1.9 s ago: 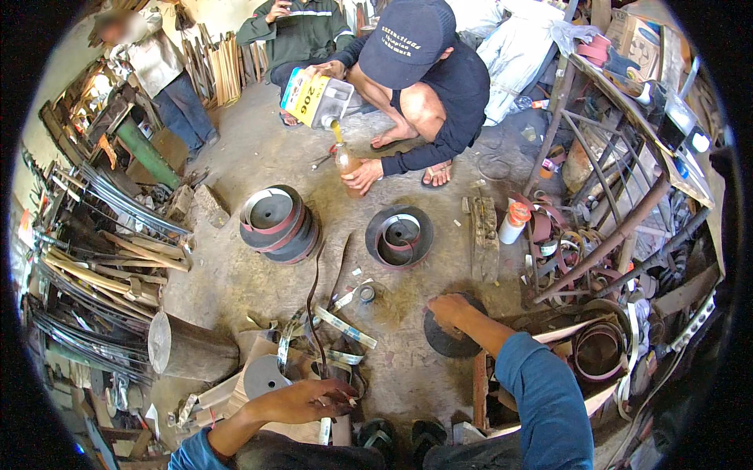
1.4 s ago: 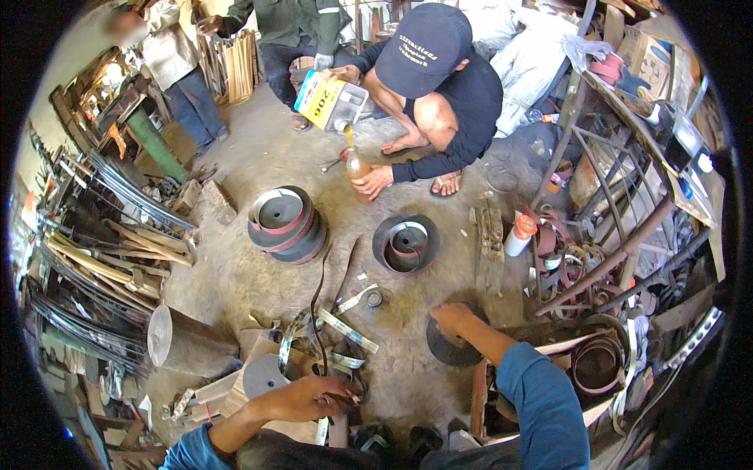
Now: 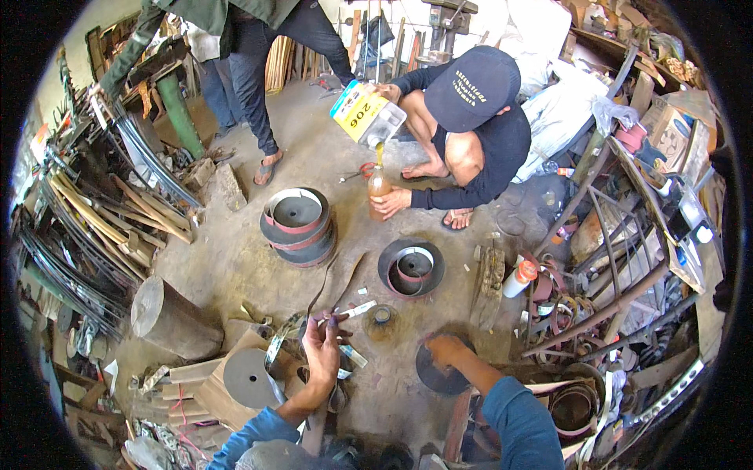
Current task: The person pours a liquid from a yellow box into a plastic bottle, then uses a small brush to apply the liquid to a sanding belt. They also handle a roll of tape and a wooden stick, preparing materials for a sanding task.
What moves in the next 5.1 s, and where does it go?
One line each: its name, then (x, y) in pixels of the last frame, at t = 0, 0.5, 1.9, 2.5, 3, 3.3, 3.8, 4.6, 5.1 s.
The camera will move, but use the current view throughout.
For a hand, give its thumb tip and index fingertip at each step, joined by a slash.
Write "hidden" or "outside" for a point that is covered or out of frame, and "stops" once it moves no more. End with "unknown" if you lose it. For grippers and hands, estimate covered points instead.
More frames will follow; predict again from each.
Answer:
clear plastic bottle with a little glue: (380, 322) (380, 322) (380, 322) (380, 322) (380, 322) (380, 322) (380, 322) (380, 322) (396, 286)
cigarette: (322, 322) (326, 323) (331, 329) (327, 330) (326, 331) (314, 323) (375, 414) (416, 394) (416, 394)
left hand: (333, 317)/(333, 313) (332, 322)/(332, 322) (339, 335)/(331, 322) (333, 332)/(331, 325) (332, 331)/(332, 335) (324, 318)/(324, 324) (367, 398)/(365, 389) outside (248, 290)/(230, 289)
right hand: (438, 353)/(430, 348) (440, 356)/(432, 347) (437, 356)/(432, 350) (438, 357)/(433, 353) (437, 357)/(433, 353) (436, 357)/(435, 348) (417, 237)/(421, 213) (401, 318)/(379, 286) (407, 260)/(415, 249)

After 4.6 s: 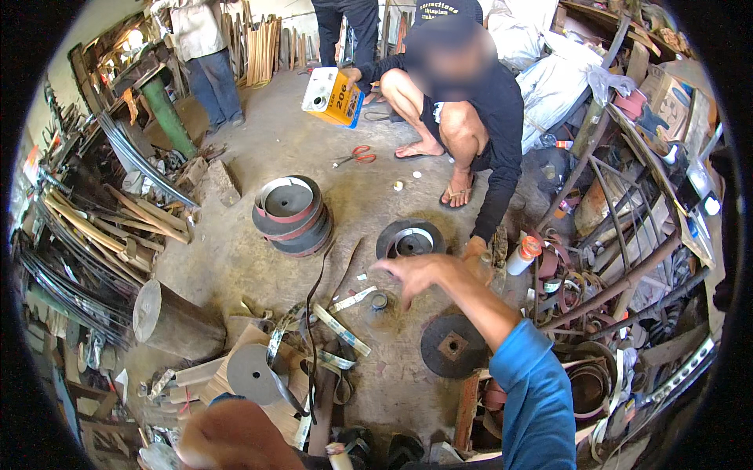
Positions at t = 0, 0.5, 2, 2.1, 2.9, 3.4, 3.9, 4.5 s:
clear plastic bottle with a little glue: (379, 307) (393, 269) (374, 167) stops
left hand: outside (225, 285)/(208, 286) (336, 309)/(337, 297) (370, 310)/(374, 296) (488, 283)/(473, 259) (488, 286)/(472, 260) (491, 286)/(469, 259) (495, 284)/(473, 259)
right hand: (400, 303)/(375, 271) (402, 242)/(410, 230) (498, 268)/(498, 251) (498, 267)/(499, 251) (494, 267)/(486, 249) (490, 263)/(490, 252) (481, 256)/(501, 267) (485, 261)/(501, 247)

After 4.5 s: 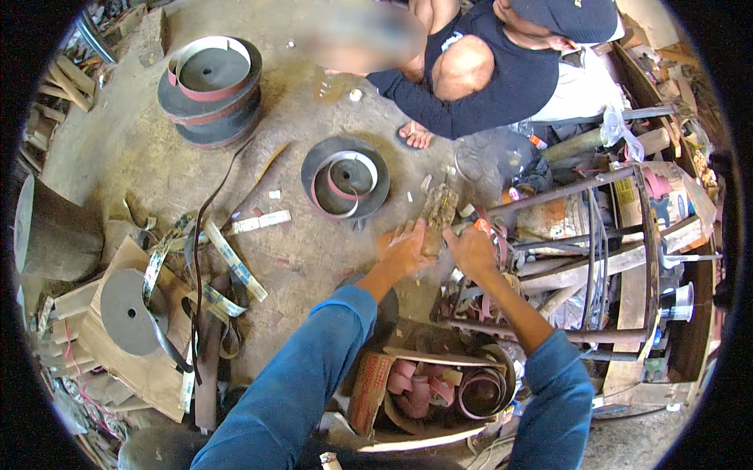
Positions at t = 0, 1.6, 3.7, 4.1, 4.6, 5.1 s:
plastic bottle full of amber glue: (414, 243) (414, 238) (422, 245) (430, 245) stops
thin wooden glue brush stick: (461, 228) hidden hidden (522, 236) (486, 246) (483, 235)
left hand: (434, 261)/(419, 221) (421, 260)/(425, 224) (427, 260)/(425, 228) (430, 259)/(431, 230) stops
right hand: (439, 236)/(460, 225) (446, 207)/(457, 208) (438, 216)/(443, 221) (514, 268)/(514, 257) (505, 261)/(503, 254) (484, 248)/(478, 234)

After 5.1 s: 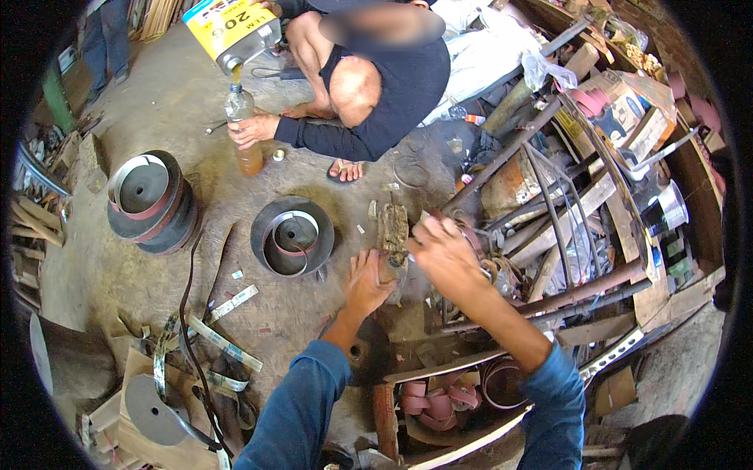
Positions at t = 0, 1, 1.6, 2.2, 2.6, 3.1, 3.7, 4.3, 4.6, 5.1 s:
dark sanding wheel with square centre patch: (358, 350) (354, 348) (365, 378) (330, 402) (362, 419) (335, 400) (314, 381) (343, 390) (343, 398) (350, 401)
left hand: (393, 282)/(382, 253) (323, 352)/(312, 338) (346, 381)/(346, 351) (323, 350)/(320, 345) (321, 457)/(365, 415) (330, 455)/(368, 423) (341, 426)/(363, 397) (317, 425)/(351, 382) (311, 432)/(347, 389) (331, 430)/(350, 389)
right hand: (425, 256)/(415, 245) (379, 319)/(390, 317) (410, 339)/(387, 335) (362, 396)/(343, 393) (397, 434)/(429, 406) (379, 452)/(387, 446) (373, 425)/(383, 416) (399, 429)/(417, 429) (384, 451)/(401, 450) (386, 431)/(378, 417)

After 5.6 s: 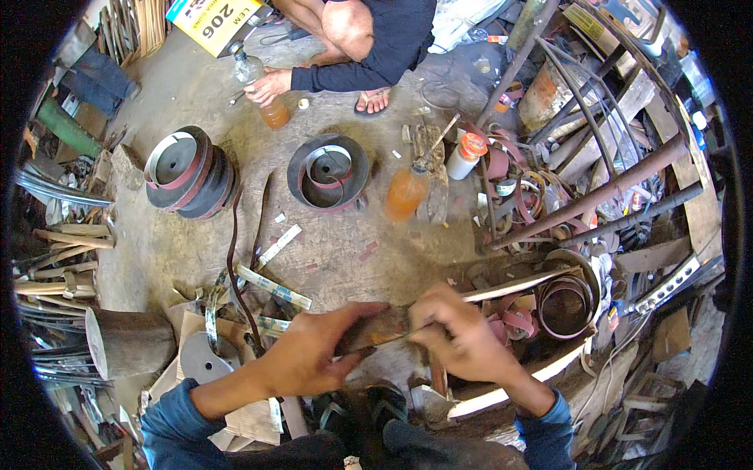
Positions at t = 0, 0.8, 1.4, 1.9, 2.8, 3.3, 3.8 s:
dark sanding wheel with square centre patch: (376, 328) (385, 329) (356, 322) (366, 323) (388, 339) (384, 342) (378, 357)
left hand: (351, 350)/(370, 301) (362, 364)/(376, 309) (359, 364)/(387, 312) (343, 355)/(364, 301) (359, 375)/(388, 323) (361, 379)/(393, 325) (349, 382)/(388, 331)
right hand: (422, 327)/(428, 315) (403, 370)/(405, 365) (434, 352)/(414, 327) (448, 315)/(454, 310) (415, 370)/(417, 357) (440, 355)/(418, 334) (438, 359)/(417, 342)

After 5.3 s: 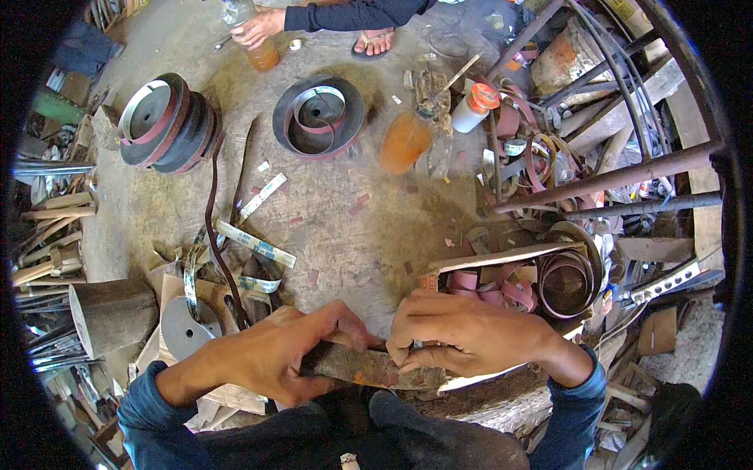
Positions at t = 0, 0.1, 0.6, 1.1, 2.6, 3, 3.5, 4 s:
dark sanding wheel with square centre patch: (371, 367) (370, 364) (362, 344) (342, 272) (357, 336) (364, 307) stops
left hand: (336, 383)/(361, 335) (329, 380)/(353, 333) (334, 366)/(345, 318) (350, 337)/(347, 324) (298, 341)/(329, 263) (311, 308)/(333, 277) (318, 307)/(328, 286) (340, 342)/(335, 263)
right hand: (410, 370)/(406, 355) (406, 365)/(401, 349) (400, 346)/(394, 330) (399, 324)/(413, 293) (394, 361)/(408, 297) (383, 357)/(392, 306) stops

